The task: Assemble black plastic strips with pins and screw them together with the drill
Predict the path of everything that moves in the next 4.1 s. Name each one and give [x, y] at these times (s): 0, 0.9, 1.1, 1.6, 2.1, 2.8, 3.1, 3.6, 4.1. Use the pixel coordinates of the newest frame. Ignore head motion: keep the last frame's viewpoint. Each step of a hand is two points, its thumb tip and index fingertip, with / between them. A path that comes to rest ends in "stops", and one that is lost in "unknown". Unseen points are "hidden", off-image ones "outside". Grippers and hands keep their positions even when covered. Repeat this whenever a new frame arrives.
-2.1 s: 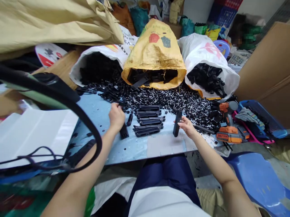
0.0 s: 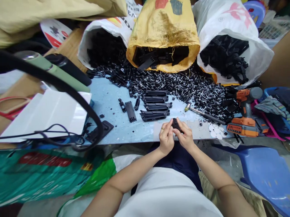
long black plastic strip: [176, 125] [168, 130] [168, 131] [173, 130] [175, 131] [179, 129] [179, 130] [180, 131] [176, 130]
narrow black plastic arm: [173, 125] [166, 130] [165, 131] [171, 132] [175, 135] [175, 136] [175, 137] [177, 139] [172, 138]
left hand: [170, 128]/[173, 119] [170, 131]/[170, 128] [167, 132]/[170, 130] [168, 129]/[169, 130] [168, 128]/[167, 131] [169, 129]/[165, 133] [169, 129]/[164, 133] [175, 131]/[175, 128] [171, 131]/[174, 128]
right hand: [174, 128]/[173, 117] [169, 130]/[170, 129] [167, 130]/[169, 130] [172, 132]/[171, 129] [176, 131]/[174, 127] [185, 117]/[183, 112] [206, 97]/[206, 93] [232, 84]/[232, 86] [225, 73]/[224, 75]

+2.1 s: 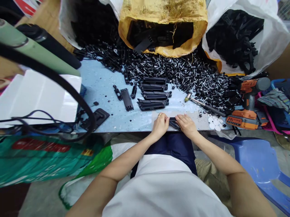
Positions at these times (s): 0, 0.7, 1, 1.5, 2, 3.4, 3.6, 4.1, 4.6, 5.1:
long black plastic strip: [174, 121] [179, 120] [179, 121] [180, 122] [175, 120] [169, 119] [168, 120] [166, 120] [166, 121] [174, 120]
left hand: [167, 118]/[166, 121] [168, 120]/[164, 123] [169, 120]/[163, 124] [174, 122]/[175, 118] [171, 121]/[174, 118] [181, 132]/[179, 118] [181, 132]/[180, 117] [181, 128]/[177, 116] [181, 129]/[177, 120] [177, 89]/[178, 89]
right hand: [176, 122]/[173, 118] [186, 108]/[184, 103] [208, 87]/[209, 83] [238, 74]/[237, 76] [232, 61]/[231, 63] [186, 128]/[188, 125] [186, 129]/[188, 126] [187, 124]/[187, 123] [187, 123]/[187, 124] [194, 125]/[194, 120]

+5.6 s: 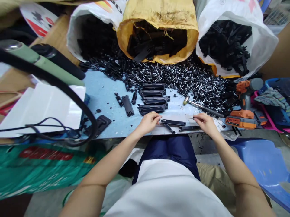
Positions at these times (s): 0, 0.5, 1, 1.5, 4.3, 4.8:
orange and grey cordless drill: [246, 95] [246, 95] [246, 95] [246, 95] hidden [150, 70]
thin black plastic link strip: [189, 128] [189, 128] [183, 129] [183, 129] hidden hidden
left hand: [159, 117]/[162, 120] [160, 119]/[164, 122] [164, 121]/[166, 120] [162, 123]/[166, 121] [172, 99]/[163, 89] [172, 99]/[163, 88]
right hand: [194, 119]/[192, 118] [186, 123]/[186, 127] [185, 127]/[182, 124] [186, 130]/[182, 124] unknown

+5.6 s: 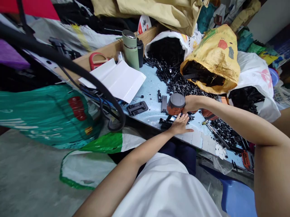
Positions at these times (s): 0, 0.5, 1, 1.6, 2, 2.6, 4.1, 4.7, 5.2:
orange and grey cordless drill: [187, 105] [181, 111] [179, 111] [178, 111] [196, 105] [217, 99] [212, 120] [207, 126] hidden
left hand: [194, 131]/[189, 117] [194, 131]/[189, 117] [193, 131]/[189, 119] [192, 131]/[189, 118] [189, 119]/[187, 110] [188, 109]/[188, 104] [180, 133]/[181, 120] stops
right hand: [185, 114]/[187, 113] [181, 119]/[182, 117] unknown

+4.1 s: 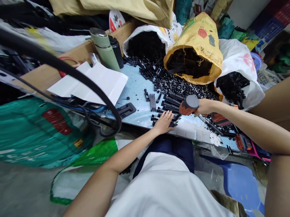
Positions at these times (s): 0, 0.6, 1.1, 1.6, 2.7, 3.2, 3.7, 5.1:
orange and grey cordless drill: [199, 108] [195, 116] hidden hidden [244, 125] [244, 125] [244, 125] hidden
bunch of assembled black plastic strips: [169, 110] [169, 110] [169, 110] [169, 110] [170, 111] [161, 121] [158, 119] [117, 163]
left hand: [173, 128]/[173, 115] [173, 128]/[173, 116] [172, 128]/[173, 116] [173, 128]/[172, 118] [164, 130]/[164, 133] [164, 128]/[158, 124] unknown
right hand: [195, 116]/[193, 113] [192, 123]/[192, 121] unknown

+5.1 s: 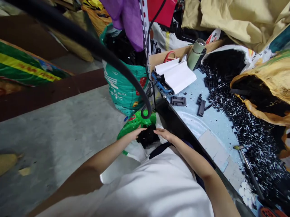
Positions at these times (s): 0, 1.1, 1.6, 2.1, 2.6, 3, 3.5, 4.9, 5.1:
flat black slotted plastic plate: [201, 108] [215, 125] [221, 146] [221, 151] stops
short black plastic clip: [208, 107] [224, 124] [227, 127] stops
left hand: [148, 127]/[145, 126] [196, 97]/[196, 97] [214, 113]/[214, 104] [194, 100]/[194, 97] [191, 98]/[193, 97] [191, 97]/[191, 94] [184, 94]/[184, 94] [186, 100]/[180, 99] [187, 99]/[183, 97]
right hand: [152, 131]/[153, 130] [214, 127]/[216, 122] [219, 149]/[222, 146] [219, 153]/[223, 151] stops

